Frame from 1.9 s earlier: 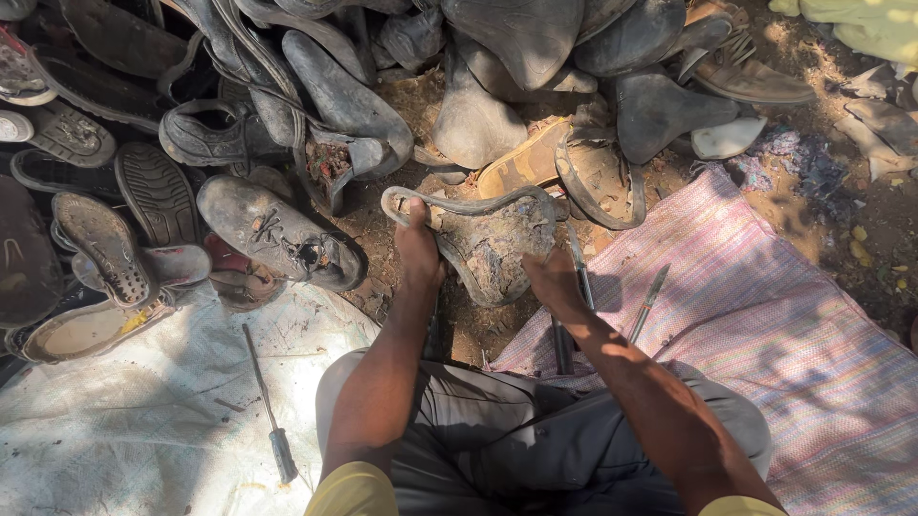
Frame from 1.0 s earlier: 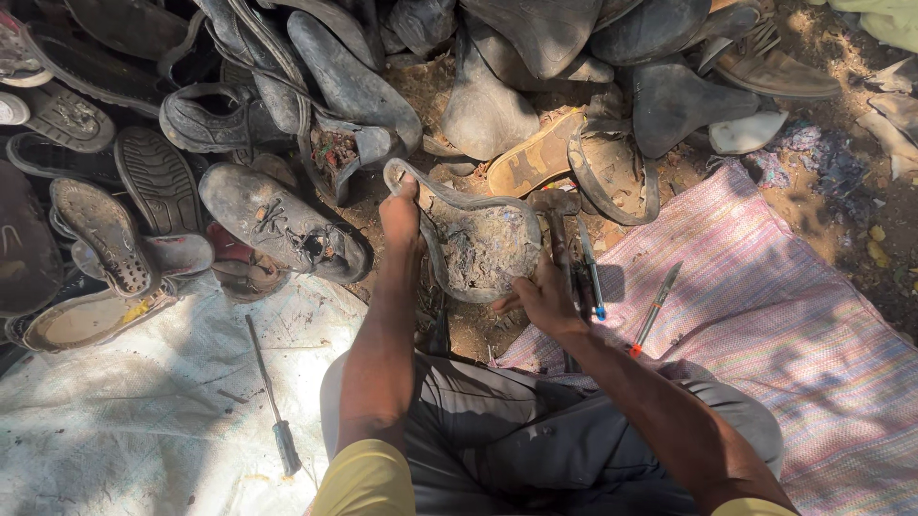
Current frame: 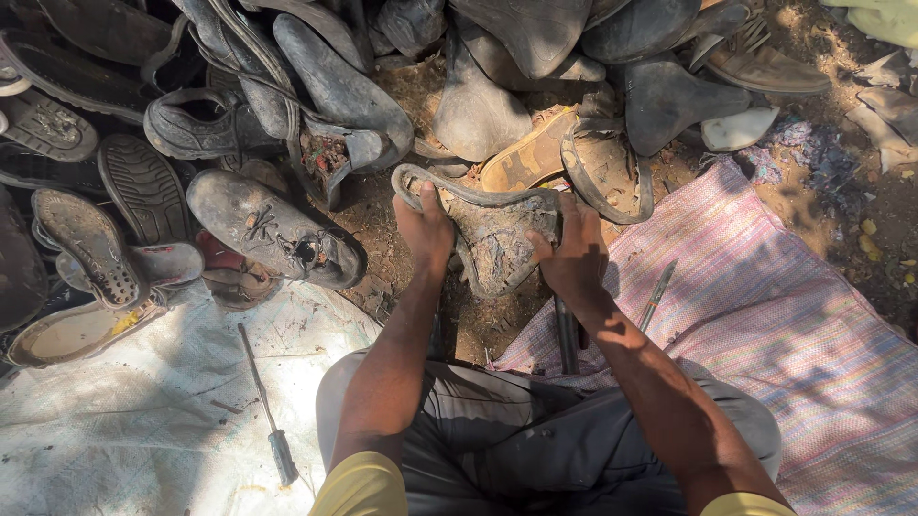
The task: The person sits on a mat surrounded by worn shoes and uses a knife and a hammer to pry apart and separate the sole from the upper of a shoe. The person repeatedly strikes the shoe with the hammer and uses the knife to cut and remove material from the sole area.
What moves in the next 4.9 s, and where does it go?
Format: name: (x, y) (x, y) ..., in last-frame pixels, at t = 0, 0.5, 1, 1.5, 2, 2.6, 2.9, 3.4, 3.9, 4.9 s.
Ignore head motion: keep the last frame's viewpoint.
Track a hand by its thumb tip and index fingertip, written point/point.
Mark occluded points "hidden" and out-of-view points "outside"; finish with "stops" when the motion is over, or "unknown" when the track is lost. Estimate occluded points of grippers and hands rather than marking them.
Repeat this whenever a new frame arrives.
worn grey bicycle saddle cover: (485, 225) (486, 214) (493, 228) (463, 228) (449, 201) (480, 202) (480, 200) (478, 201) (473, 209) (500, 201)
ragged fibrous padding layer: (496, 244) (492, 227) (505, 245) (521, 224) outside hidden hidden hidden hidden hidden
left hand: (427, 184)/(422, 180) (431, 184)/(427, 178) (436, 191)/(429, 191) (398, 196)/(392, 211) (376, 192)/(369, 207) (414, 204)/(406, 192) (418, 199)/(411, 191) (417, 196)/(413, 189) (403, 198)/(403, 203) (462, 197)/(441, 188)
right hand: (525, 240)/(559, 199) (484, 264)/(510, 222) (524, 239)/(534, 220) (591, 251)/(604, 230) (835, 180)/(871, 171) (515, 219)/(549, 205) (511, 243)/(517, 216) (501, 238)/(501, 236) (510, 281)/(514, 283) (500, 244)/(503, 241)

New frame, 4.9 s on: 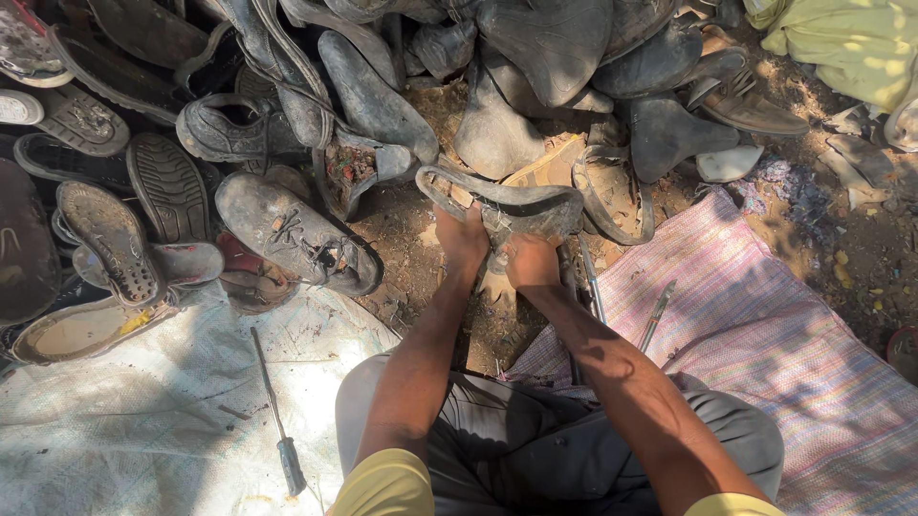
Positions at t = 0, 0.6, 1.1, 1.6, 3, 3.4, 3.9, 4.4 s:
worn grey bicycle saddle cover: (509, 209) (508, 208) (528, 218) (519, 208) (525, 240) (508, 238) (471, 207) (460, 210)
blue-handled knife: (592, 284) (592, 284) (592, 284) (592, 284) hidden (627, 294) (615, 275) (588, 272)
left hand: (472, 203)/(451, 193) (487, 204)/(465, 193) (493, 205)/(481, 196) (482, 211)/(468, 208) (509, 262)/(504, 237) (496, 242)/(489, 242) (489, 216)/(481, 226) (478, 223)/(472, 227)
right hand: (507, 251)/(509, 248) (498, 259)/(506, 265) (514, 264)/(513, 277) (527, 232)/(521, 231) (516, 238)/(522, 243) (593, 290)/(607, 280) (585, 279)/(597, 292) (552, 284)/(554, 263)

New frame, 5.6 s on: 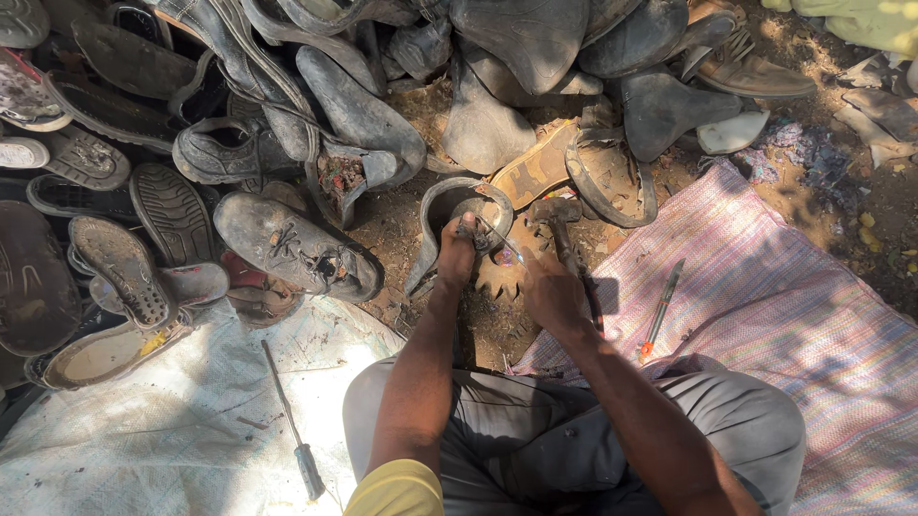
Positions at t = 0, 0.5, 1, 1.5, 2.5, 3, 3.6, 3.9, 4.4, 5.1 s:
worn grey bicycle saddle cover: (456, 218) (455, 214) (454, 210) (442, 210) (437, 214) (453, 205) (490, 201) (486, 197) (456, 188) (438, 181)
blue-handled knife: (509, 247) (502, 247) (499, 249) (543, 270) (616, 274) (576, 287) stops
hammer: (565, 251) (565, 251) (565, 251) (565, 251) (565, 251) (565, 251) (565, 251) (565, 251) (565, 251) (566, 273)
left hand: (468, 215)/(475, 222) (469, 213)/(482, 218) (466, 214)/(476, 218) (477, 211)/(474, 223) (417, 227)/(400, 220) (450, 231)/(450, 208) (468, 217)/(455, 199) (462, 215)/(448, 195) (399, 191)/(398, 190) (380, 183)/(375, 183)
right hand: (529, 272)/(525, 246) (525, 282)/(523, 256) (510, 277)/(513, 253) (555, 294)/(558, 277) (581, 271)/(594, 246) (478, 279)/(473, 256) (477, 279)/(486, 252) (483, 280)/(482, 255) (543, 241)/(538, 211) (558, 267)/(556, 270)

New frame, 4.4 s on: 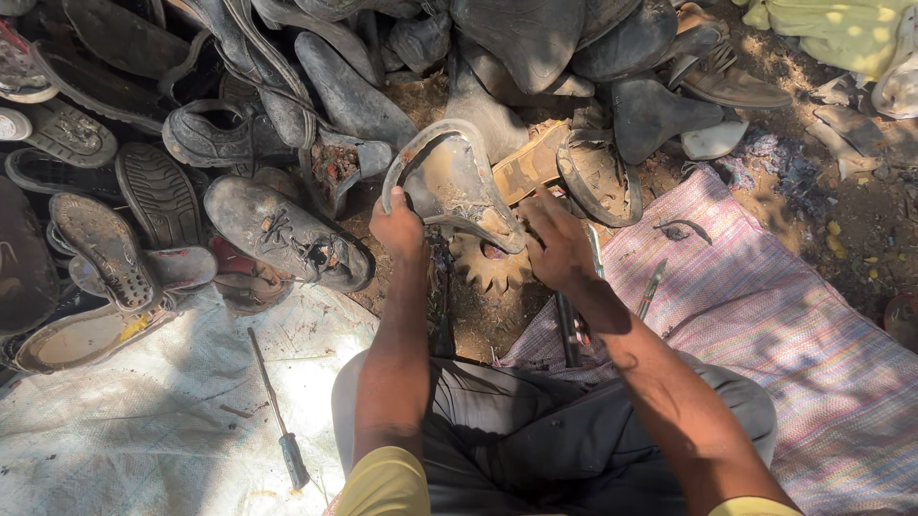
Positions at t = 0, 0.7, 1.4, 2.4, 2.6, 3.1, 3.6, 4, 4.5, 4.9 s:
worn grey bicycle saddle cover: (452, 186) (436, 178) (431, 169) (439, 183) (441, 193) (446, 198) (456, 217) (439, 214) (446, 223) (448, 225)
hammer: (567, 318) (557, 272) (542, 268) (665, 156) (761, 222) (539, 216) (526, 263) (534, 266) (664, 171) (526, 259)
left hand: (396, 187)/(394, 187) (378, 178)/(372, 179) (376, 175)/(366, 174) (385, 202)/(378, 204) (387, 208)/(380, 211) (409, 237)/(402, 245) (428, 250)/(401, 234) (393, 223)/(385, 213) (402, 221)/(389, 231) (407, 221)/(393, 224)
right hand: (538, 240)/(534, 210) (551, 266)/(548, 270) (555, 306)/(560, 269) (626, 253)/(630, 215) (630, 246)/(614, 252) (545, 279)/(557, 238) (533, 286)/(543, 263) (530, 289)/(531, 273) (618, 259)/(623, 222) (531, 280)/(537, 277)

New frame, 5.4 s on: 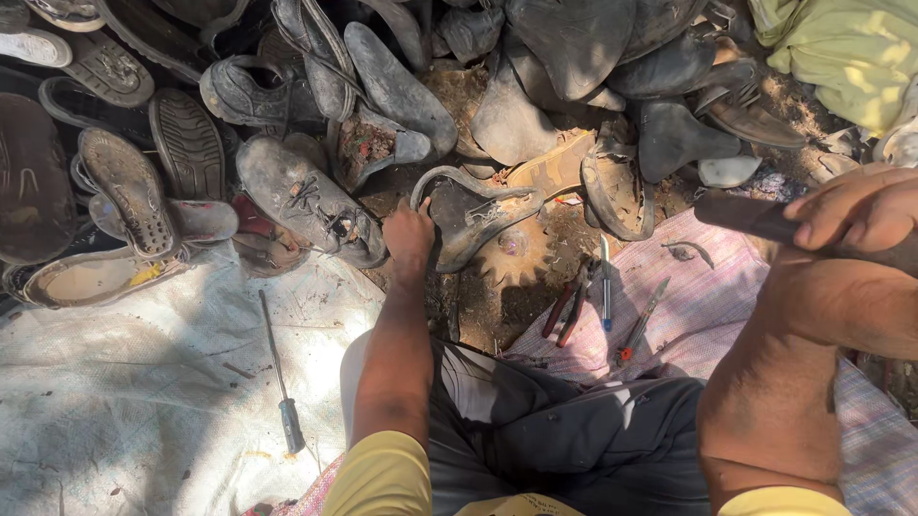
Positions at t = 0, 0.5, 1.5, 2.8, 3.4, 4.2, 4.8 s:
worn grey bicycle saddle cover: (468, 215) (472, 221) (467, 219) (468, 234) (469, 225) (482, 225) (484, 227)
hammer: (846, 236) (650, 244) (872, 249) (572, 296) stops
red-handled pliers: (569, 301) (569, 301) (569, 301) (569, 301) (567, 319) (561, 274) (560, 253)
left hand: (427, 203)/(410, 210) (430, 206)/(415, 213) (425, 207)/(412, 207) (428, 213)/(413, 215) (427, 203)/(417, 209) (449, 188)/(430, 197) (457, 188)/(431, 191)
right hand: (881, 304)/(790, 254) (644, 282)/(635, 306) (872, 283)/(797, 255) (600, 318)/(606, 315) (569, 313)/(575, 315) (562, 304)/(566, 291) (559, 292)/(556, 277)

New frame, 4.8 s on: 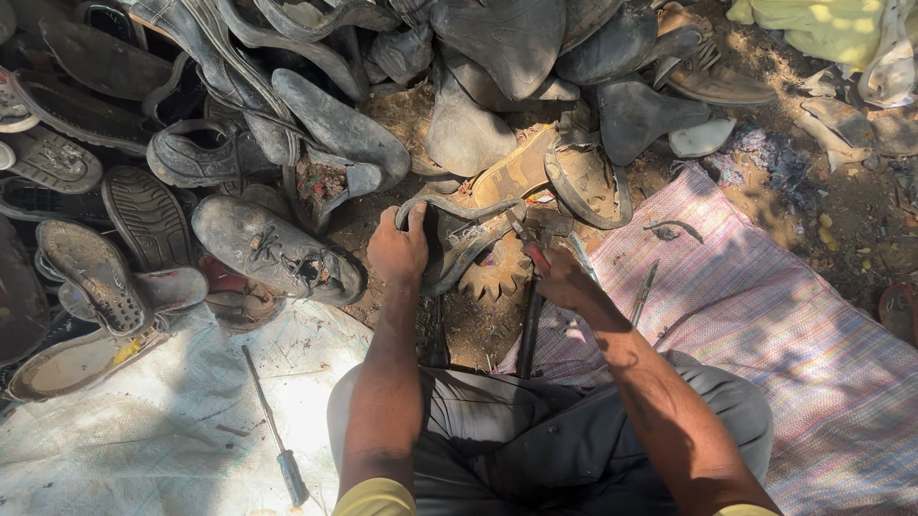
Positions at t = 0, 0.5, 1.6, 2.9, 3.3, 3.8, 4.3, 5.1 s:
worn grey bicycle saddle cover: (456, 236) (457, 239) (446, 243) (453, 248) (450, 256) (452, 248) (443, 240) (461, 231)
red-handled pliers: (532, 249) (526, 231) (524, 277) hidden (542, 295) (542, 295) (542, 295) hidden
left hand: (421, 204)/(398, 210) (428, 211)/(400, 213) (391, 202)/(385, 222) (398, 247)/(403, 266) (405, 245)/(406, 260) (408, 236)/(411, 257) (398, 241)/(404, 259) (406, 245)/(427, 241)
right hand: (545, 285)/(539, 271) (543, 260)/(549, 264) (527, 292)/(523, 278) (520, 262)/(536, 236) (462, 222)/(479, 203) (464, 232)/(472, 228) (448, 281)/(449, 273) (491, 269)/(505, 244)

